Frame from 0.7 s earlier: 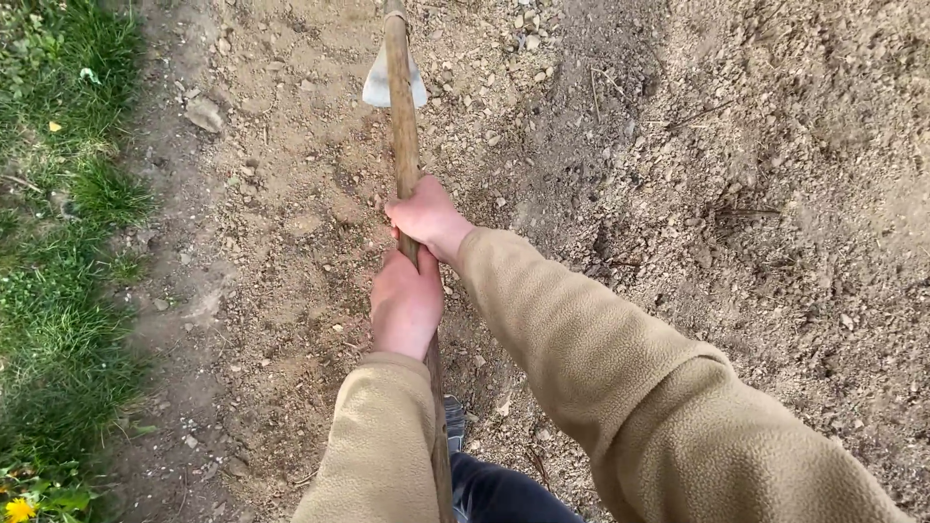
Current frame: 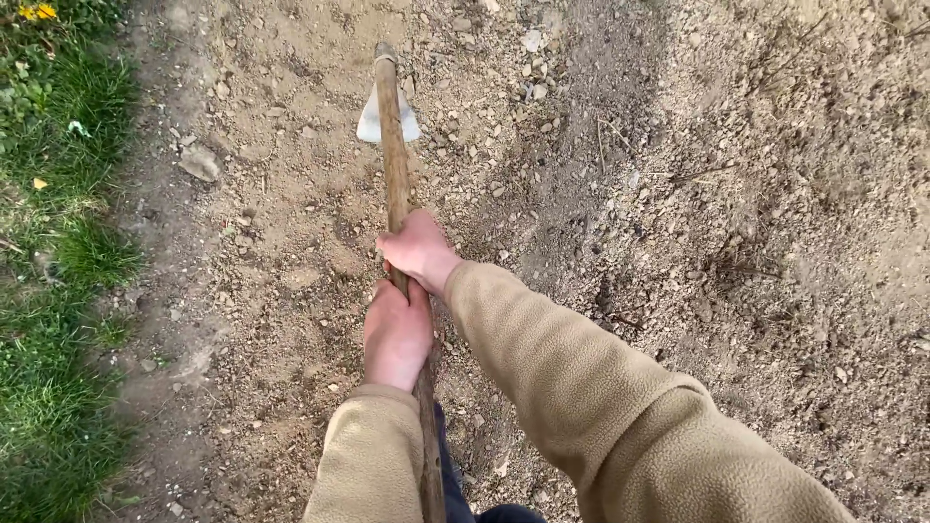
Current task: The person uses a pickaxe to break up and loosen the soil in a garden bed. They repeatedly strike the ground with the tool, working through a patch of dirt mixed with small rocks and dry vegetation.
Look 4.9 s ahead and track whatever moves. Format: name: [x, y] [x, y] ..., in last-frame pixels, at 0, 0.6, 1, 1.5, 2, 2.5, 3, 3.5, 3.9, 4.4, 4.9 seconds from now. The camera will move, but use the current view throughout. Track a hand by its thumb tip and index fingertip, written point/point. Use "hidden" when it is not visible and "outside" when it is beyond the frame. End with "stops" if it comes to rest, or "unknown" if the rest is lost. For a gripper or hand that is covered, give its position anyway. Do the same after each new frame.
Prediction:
wooden-handled hoe (pickaxe): [395, 174] [325, 22] outside outside outside outside outside outside outside outside outside
left hand: [424, 284]/[413, 303] [355, 141]/[350, 165] [367, 32]/[356, 67] outside outside outside outside outside outside outside outside
right hand: [381, 243]/[393, 242] [322, 114]/[328, 128] [339, 35]/[343, 51] outside outside outside outside outside outside outside outside

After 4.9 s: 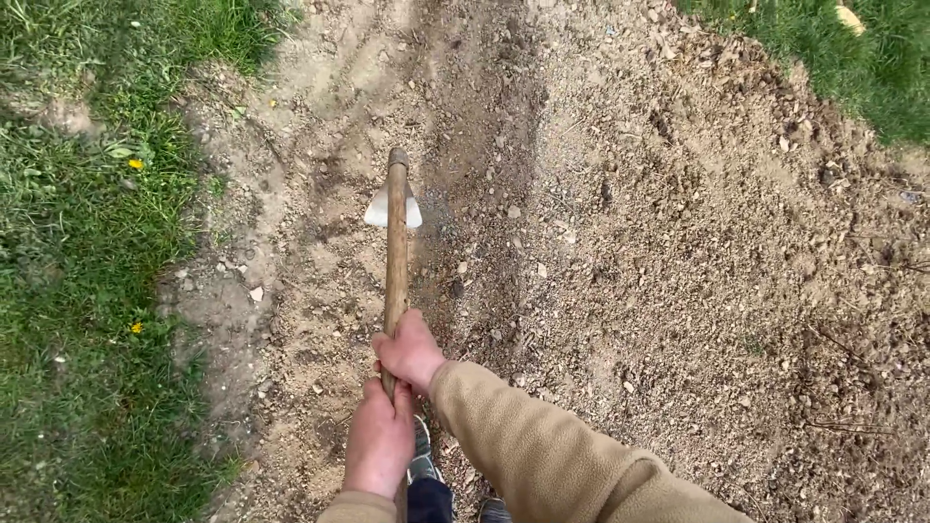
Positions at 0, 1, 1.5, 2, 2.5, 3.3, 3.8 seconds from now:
wooden-handled hoe (pickaxe): [397, 261] [353, 187] [385, 128] [391, 98] [373, 47] outside outside
left hand: [401, 383]/[404, 401] [351, 287]/[353, 310] [378, 213]/[371, 238] [381, 186]/[368, 210] [361, 121]/[351, 143] outside outside
right hand: [377, 342]/[389, 334] [330, 252]/[344, 250] [361, 175]/[373, 175] [365, 128]/[377, 130] [343, 64]/[352, 67] outside outside

